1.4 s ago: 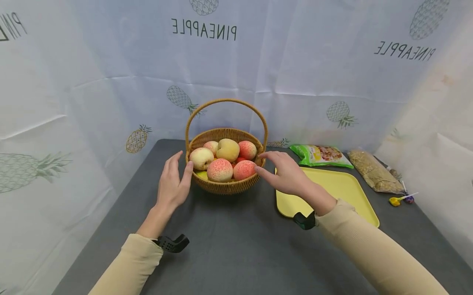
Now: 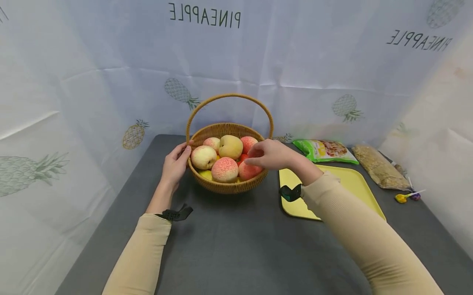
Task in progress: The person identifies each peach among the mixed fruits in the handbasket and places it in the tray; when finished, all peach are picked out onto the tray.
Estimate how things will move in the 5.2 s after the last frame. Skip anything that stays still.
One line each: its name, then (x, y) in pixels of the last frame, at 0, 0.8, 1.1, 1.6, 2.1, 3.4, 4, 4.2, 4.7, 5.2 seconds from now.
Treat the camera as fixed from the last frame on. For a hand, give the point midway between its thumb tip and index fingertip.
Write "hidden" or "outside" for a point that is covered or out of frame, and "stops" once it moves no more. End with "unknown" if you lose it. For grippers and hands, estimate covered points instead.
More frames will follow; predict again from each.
pink-red peach: (250, 170) (249, 169) (249, 166) (252, 154) (262, 150) (290, 151) (297, 155) (300, 158) (298, 163) (298, 166)
right hand: (247, 163) (250, 175) (247, 168) (249, 150) (256, 143) (289, 151) (298, 154) (300, 156) (299, 162) (299, 164)

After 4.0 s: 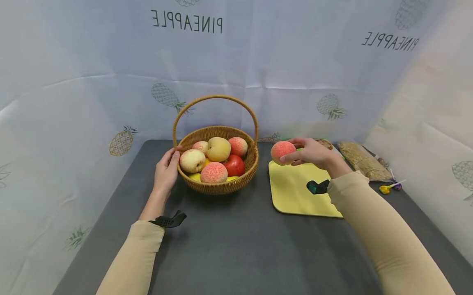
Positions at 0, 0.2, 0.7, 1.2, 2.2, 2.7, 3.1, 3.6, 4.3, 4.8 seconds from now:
pink-red peach: (283, 152) (286, 155) (284, 160) (284, 162) (282, 165) (277, 165) stops
right hand: (285, 152) (287, 154) (287, 160) (287, 162) (288, 163) (290, 153) (280, 142) (263, 139) (239, 150) (229, 153)

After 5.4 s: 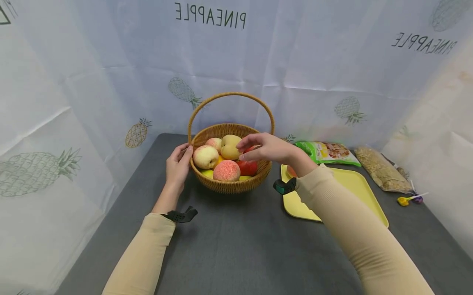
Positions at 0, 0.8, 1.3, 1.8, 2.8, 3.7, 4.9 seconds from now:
speckled pink and cream peach: (226, 171) (226, 171) (226, 171) (226, 171) (228, 170) (234, 164) (256, 151)
right hand: (240, 154) (237, 158) (233, 162) (236, 164) (226, 171) (232, 164) (252, 143)

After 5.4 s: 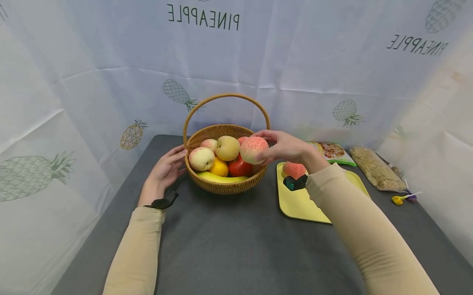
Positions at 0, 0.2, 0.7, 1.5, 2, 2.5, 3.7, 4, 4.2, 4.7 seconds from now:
speckled pink and cream peach: (254, 150) (259, 150) (278, 150) (308, 161) (322, 168) (323, 173) (321, 177) stops
right hand: (253, 150) (258, 148) (279, 150) (311, 157) (324, 166) (327, 169) (326, 175) unknown

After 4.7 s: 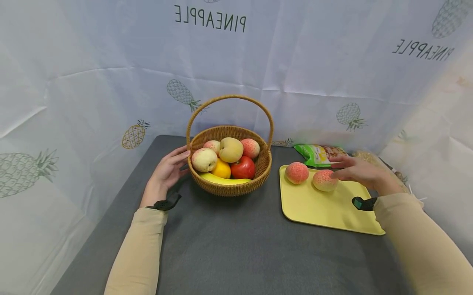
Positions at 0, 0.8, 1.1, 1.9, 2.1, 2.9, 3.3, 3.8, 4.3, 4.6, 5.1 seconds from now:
right hand: (332, 168) (327, 174) (326, 174) (291, 153) (280, 149) (248, 145) (245, 144) (237, 143) (233, 141) (230, 145) (225, 140)

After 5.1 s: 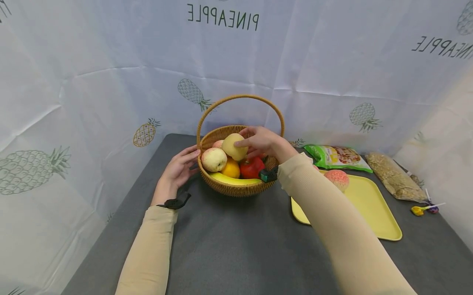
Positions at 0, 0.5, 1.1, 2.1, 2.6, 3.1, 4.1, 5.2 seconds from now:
yellow peach with a pink blush: (235, 147) (234, 144) (241, 141) (272, 145) (299, 149) (334, 158) (369, 175) hidden
right hand: (235, 140) (235, 140) (240, 138) (272, 142) (302, 147) (340, 156) (375, 172) unknown

